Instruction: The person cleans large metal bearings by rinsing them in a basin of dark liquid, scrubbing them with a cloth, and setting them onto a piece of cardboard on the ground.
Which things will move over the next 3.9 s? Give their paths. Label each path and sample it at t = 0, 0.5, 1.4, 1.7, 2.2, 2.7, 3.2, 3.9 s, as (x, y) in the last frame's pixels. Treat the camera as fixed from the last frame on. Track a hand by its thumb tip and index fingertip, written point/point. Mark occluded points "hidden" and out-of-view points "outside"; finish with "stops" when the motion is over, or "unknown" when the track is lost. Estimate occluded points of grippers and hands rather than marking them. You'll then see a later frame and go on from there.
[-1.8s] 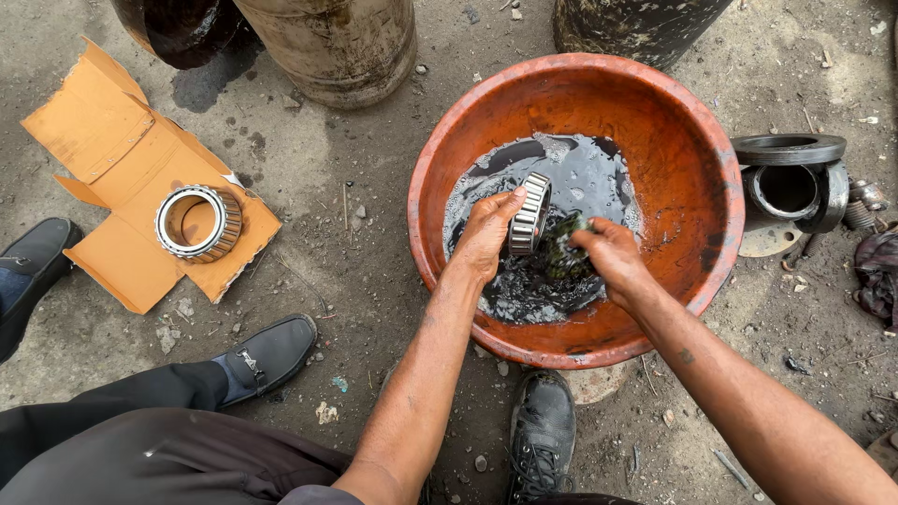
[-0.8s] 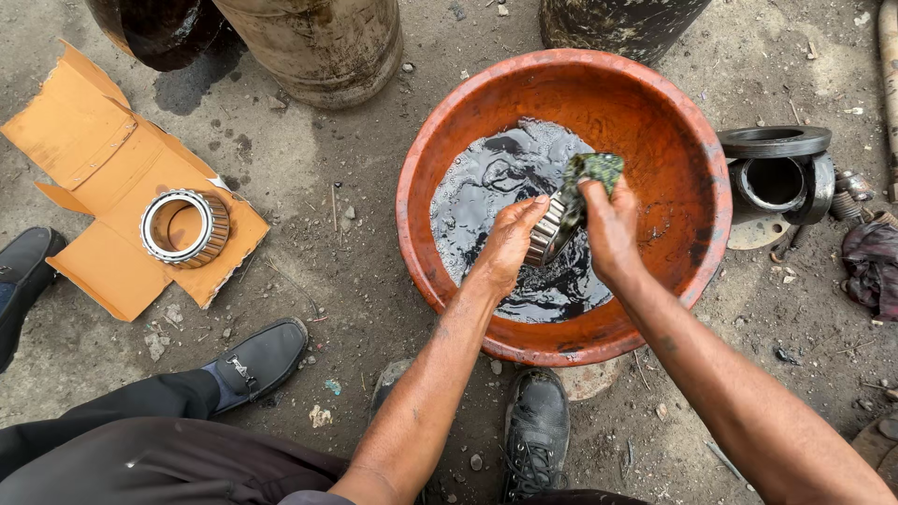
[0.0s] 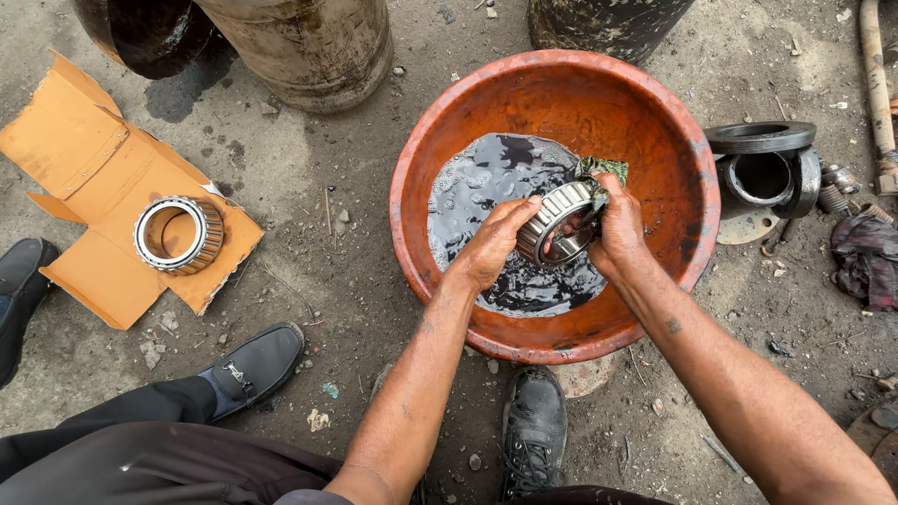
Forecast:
smaller steel roller bearing: (560, 224) (566, 227) (568, 229) (558, 233) (568, 238) (570, 233) (568, 236) (548, 252)
green patterned cloth: (603, 178) (606, 175) (602, 177) (595, 177) (586, 186) (590, 191) (586, 197) (554, 192)
left hand: (536, 197)/(558, 218) (550, 205)/(570, 221) (557, 216)/(575, 217) (553, 214)/(569, 223) (568, 246)/(581, 225) (569, 222)/(583, 219) (569, 220)/(582, 217) (553, 229)/(563, 221)
right hand: (600, 175)/(587, 182) (602, 173)/(590, 183) (603, 176)/(587, 184) (589, 177)/(582, 184) (585, 182)/(578, 194) (592, 182)/(577, 197) (590, 185)/(569, 197) (538, 208)/(544, 191)

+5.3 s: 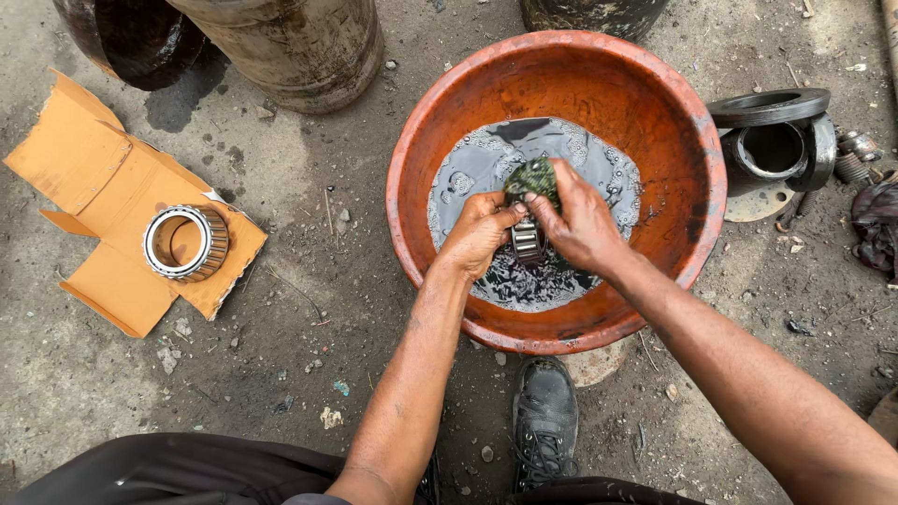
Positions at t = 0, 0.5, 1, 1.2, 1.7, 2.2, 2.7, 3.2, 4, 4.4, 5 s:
smaller steel roller bearing: (526, 236) (522, 212) (525, 210) (529, 211) (536, 216) (539, 214) (529, 214) (504, 222) (423, 260) (219, 266) (87, 262)
green patterned cloth: (532, 182) (563, 228) (559, 244) stops
left hand: (526, 210)/(534, 206) (519, 201)/(531, 192) (525, 198)/(533, 196) (531, 200)/(539, 199) (539, 201)/(546, 204) (549, 205)/(553, 204) (537, 209)/(542, 208) (512, 223)/(522, 215) (405, 263)/(421, 249) (203, 271)/(204, 244) (73, 277)/(65, 265)
right hand: (531, 195)/(539, 172) (566, 237)/(577, 208) (545, 209)/(536, 212) (541, 213)/(535, 214) (554, 217)/(546, 214) (566, 213)/(551, 215) (552, 221)/(539, 217) (522, 228)/(513, 226) (479, 215)/(487, 202) (496, 199)/(500, 195) (512, 197)/(519, 199)

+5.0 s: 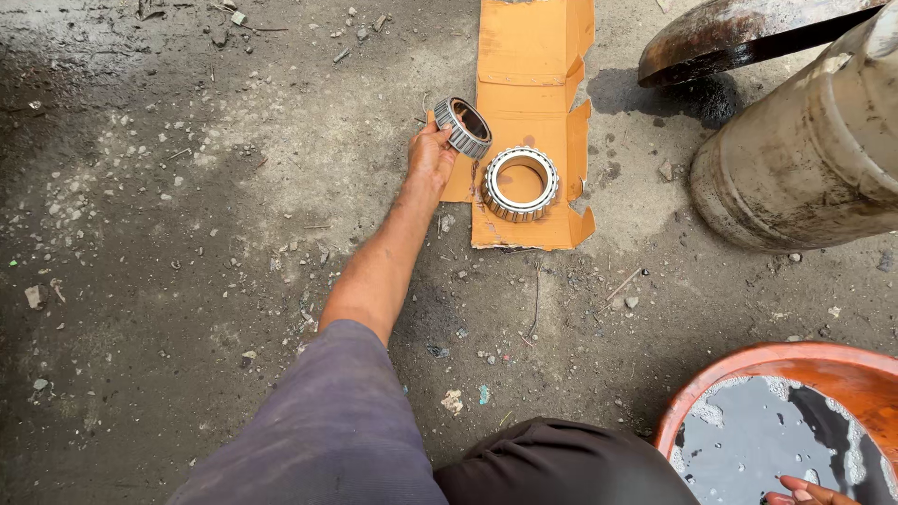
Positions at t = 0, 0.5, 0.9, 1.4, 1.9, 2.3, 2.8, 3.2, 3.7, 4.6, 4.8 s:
smaller steel roller bearing: (464, 128) (457, 138) stops
left hand: (447, 126)/(450, 113) (437, 142)/(443, 129) (420, 138)/(436, 139) (397, 129)/(423, 140) (385, 138)/(400, 156) (620, 159)/(636, 151) outside outside outside/(886, 496) outside outside
right hand: (787, 460)/(780, 459) (767, 456)/(761, 459) (759, 457)/(753, 461) (756, 460)/(751, 465) (780, 467)/(772, 471) outside outside outside outside outside outside

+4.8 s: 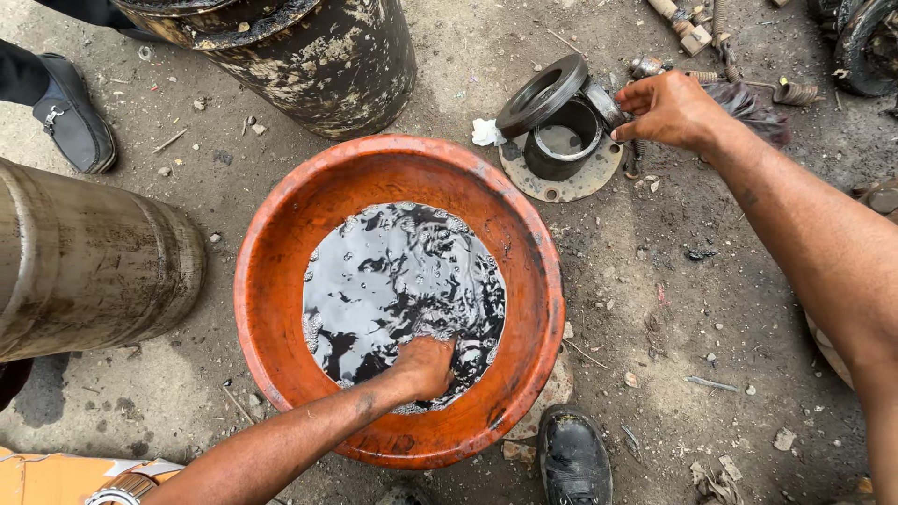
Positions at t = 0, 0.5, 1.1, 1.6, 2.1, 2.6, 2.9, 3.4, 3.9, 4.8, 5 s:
green patterned cloth: hidden hidden hidden (404, 311) (383, 327) (357, 346) (391, 359) (374, 331) (347, 356) (341, 324) (375, 364)
thick dark metal ring: (605, 108) (621, 102) (691, 119) (490, 248) (445, 291) (452, 291) (464, 290) (444, 313) (437, 318) (430, 303) (428, 302)
left hand: (448, 375)/(445, 343) (444, 382)/(440, 362) (445, 356)/(450, 330) (406, 314)/(390, 298) (394, 367)/(389, 341) (355, 328)/(349, 308) (404, 357)/(398, 321) (375, 316)/(398, 301) (362, 331)/(374, 308) (359, 302)/(363, 282) (373, 313)/(381, 299)
right hand: (617, 136)/(624, 97) (629, 123)/(630, 108) (699, 136)/(714, 119) (466, 284)/(470, 283) (413, 332)/(417, 331) (417, 332)/(418, 326) (433, 326)/(429, 321) (415, 367)/(406, 353) (397, 367)/(394, 365) (399, 357)/(394, 353) (395, 355)/(389, 352)

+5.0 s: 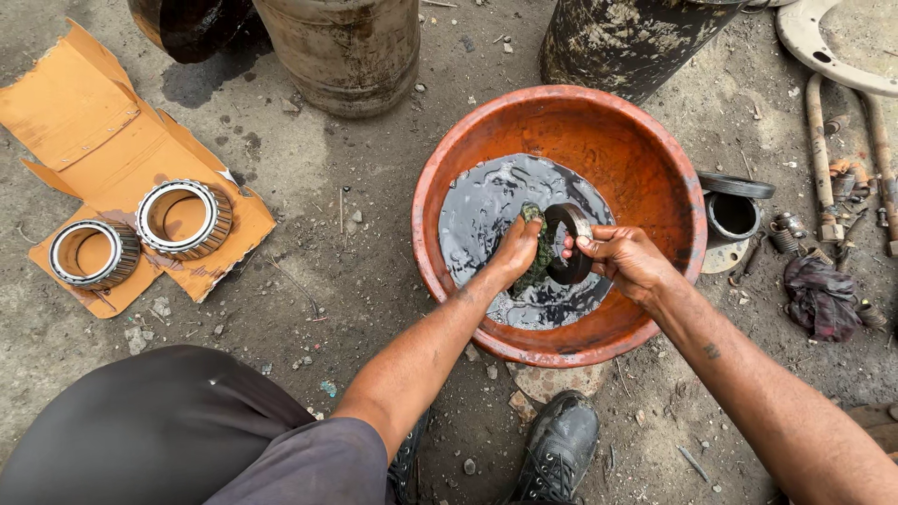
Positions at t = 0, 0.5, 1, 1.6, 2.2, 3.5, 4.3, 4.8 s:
green patterned cloth: (533, 247) (537, 281) (540, 276) (536, 239) (532, 198) (551, 204) (565, 220) (547, 215)
thick dark metal ring: (565, 244) (569, 228) (525, 213) (500, 212) (515, 228) (523, 228) (533, 225) (528, 236)
left hand: (536, 218)/(530, 218) (541, 212)/(535, 232) (533, 220)/(520, 232) (495, 191)/(502, 205) (516, 203)/(525, 210) (519, 204)/(524, 212) (522, 203)/(534, 209) (530, 206)/(535, 219)
right hand: (576, 243)/(566, 241) (570, 239)/(566, 230) (530, 276)/(545, 263) (548, 309)/(522, 271) (533, 211)/(540, 190) (550, 208)/(554, 192) (556, 227)/(566, 216) (551, 223)/(550, 198)

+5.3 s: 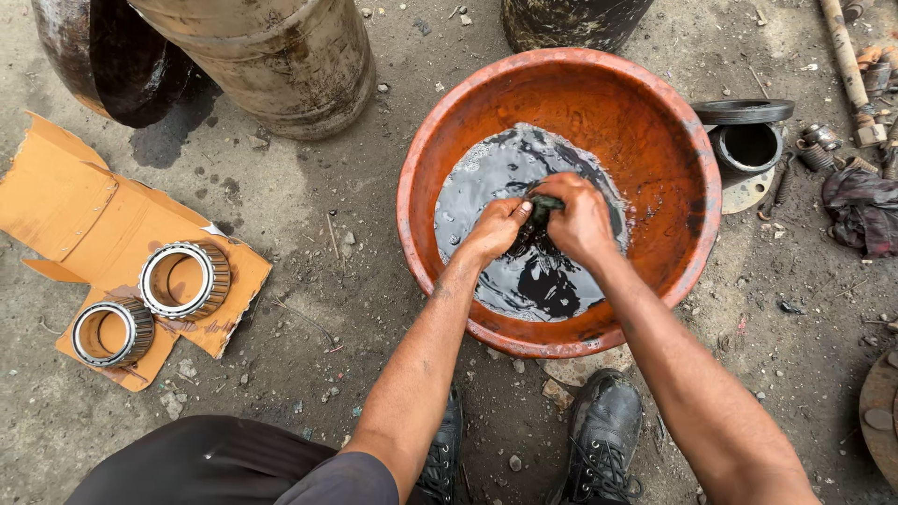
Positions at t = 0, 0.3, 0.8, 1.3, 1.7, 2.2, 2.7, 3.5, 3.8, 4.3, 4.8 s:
green patterned cloth: (543, 206) (538, 199) (569, 214) (550, 251) (570, 217) (532, 208) (553, 202) (534, 210) (548, 206) (568, 200) (563, 204)
thick dark metal ring: (530, 224) (523, 216) (513, 213) (510, 213) (515, 217) (516, 222) (534, 209) (530, 200) (534, 206) (555, 191) (557, 181)
left hand: (527, 206)/(535, 214) (521, 210)/(531, 212) (515, 213)/(515, 215) (506, 215)/(503, 218) (506, 215)/(505, 217) (523, 218)/(523, 215) (538, 210)/(537, 204) (522, 186)/(529, 188) (540, 208)/(529, 203) (555, 187)/(546, 180) (526, 164)/(526, 162)
right hand: (564, 211)/(545, 188) (559, 209)/(540, 183) (581, 210)/(591, 193) (540, 267)/(564, 234) (587, 204)/(586, 210) (531, 240)/(546, 169) (549, 214)/(563, 186) (558, 178)/(557, 164) (538, 220)/(548, 192) (561, 190)/(577, 182) (569, 196)/(561, 189)

